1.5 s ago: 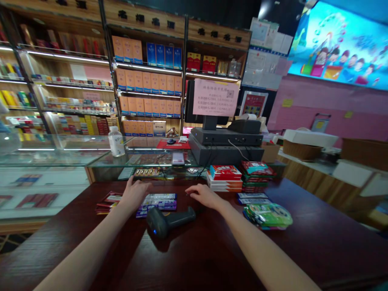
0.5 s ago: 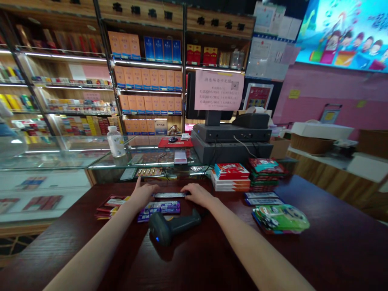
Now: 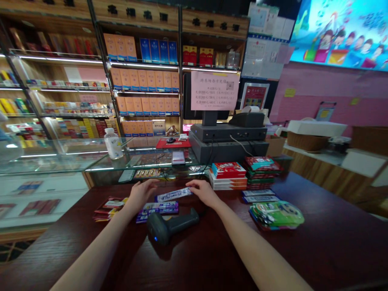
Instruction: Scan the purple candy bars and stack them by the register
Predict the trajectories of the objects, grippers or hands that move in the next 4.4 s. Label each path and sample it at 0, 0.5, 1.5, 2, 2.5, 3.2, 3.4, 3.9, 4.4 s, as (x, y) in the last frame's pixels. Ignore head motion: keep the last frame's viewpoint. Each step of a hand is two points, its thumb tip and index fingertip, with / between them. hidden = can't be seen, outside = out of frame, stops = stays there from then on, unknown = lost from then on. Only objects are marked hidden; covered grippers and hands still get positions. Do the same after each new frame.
purple candy bar: (174, 194) (174, 193) (171, 187) (172, 188) (164, 183) (157, 181) stops
black handheld barcode scanner: (169, 226) (169, 226) (169, 226) (169, 226) (169, 226) (168, 226) (172, 219) (176, 202) (175, 203)
left hand: (155, 188)/(159, 183) (159, 199)/(163, 189) (155, 188)/(156, 180) (157, 194)/(159, 184) (148, 190)/(151, 181) (143, 189)/(143, 178) stops
right hand: (189, 189)/(185, 186) (189, 189)/(186, 187) (188, 185)/(188, 188) (189, 186)/(189, 189) (187, 195)/(184, 190) (180, 234)/(167, 213) (182, 227)/(171, 206) (184, 213)/(177, 187) (183, 215)/(177, 186)

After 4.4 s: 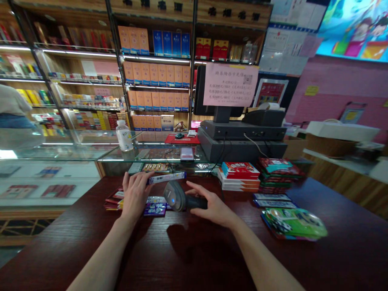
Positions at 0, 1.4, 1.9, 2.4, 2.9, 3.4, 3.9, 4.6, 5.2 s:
purple candy bar: (167, 177) (171, 177) (180, 184) (181, 184) (182, 187) (183, 186) (196, 182) (243, 184) (260, 192)
black handheld barcode scanner: (183, 200) (175, 223) stops
left hand: (152, 183)/(153, 173) (156, 184)/(156, 174) (165, 189)/(166, 179) (164, 188)/(163, 175) (166, 191)/(168, 182) (167, 190)/(169, 181) (181, 188)/(184, 176) (236, 192)/(240, 181) (255, 196)/(256, 188)
right hand: (192, 212)/(187, 182) (182, 231)/(174, 201) (202, 189)/(196, 179) (202, 187)/(200, 182) (201, 188)/(200, 181) (201, 191)/(199, 183) (220, 190)/(216, 180) (277, 193)/(272, 185) (292, 198)/(284, 192)

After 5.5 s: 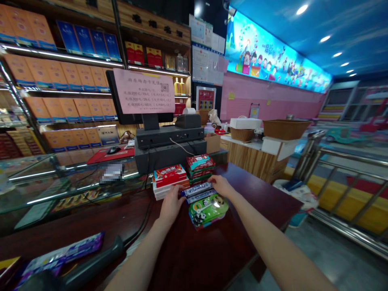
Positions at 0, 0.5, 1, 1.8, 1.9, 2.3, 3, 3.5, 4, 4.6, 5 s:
purple candy bar: (68, 249) (68, 249) (68, 249) (68, 249) (68, 249) (68, 249) (68, 249) (58, 255) (73, 233) (64, 225) (79, 225)
left hand: (184, 198)/(185, 190) (185, 199)/(186, 192) (183, 200)/(184, 191) (145, 205)/(150, 194) (138, 207)/(143, 193) (81, 221)/(92, 203) (18, 270)/(51, 245) (21, 267)/(50, 248) (48, 241)/(61, 225) (51, 236)/(65, 219) (45, 239)/(61, 221)
right hand: (214, 183)/(207, 182) (214, 184)/(208, 183) (215, 184)/(208, 183) (181, 193)/(173, 192) (176, 194)/(168, 193) (141, 210)/(132, 203) (96, 239)/(86, 230) (89, 244)/(79, 238) (105, 228)/(96, 220) (118, 217)/(113, 201) (111, 217)/(106, 206)

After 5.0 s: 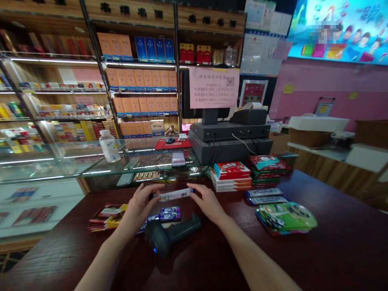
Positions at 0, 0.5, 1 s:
purple candy bar: (175, 194) (169, 193) (167, 197)
right hand: (191, 194)/(186, 184) (189, 192)/(186, 189) (183, 195)/(180, 192)

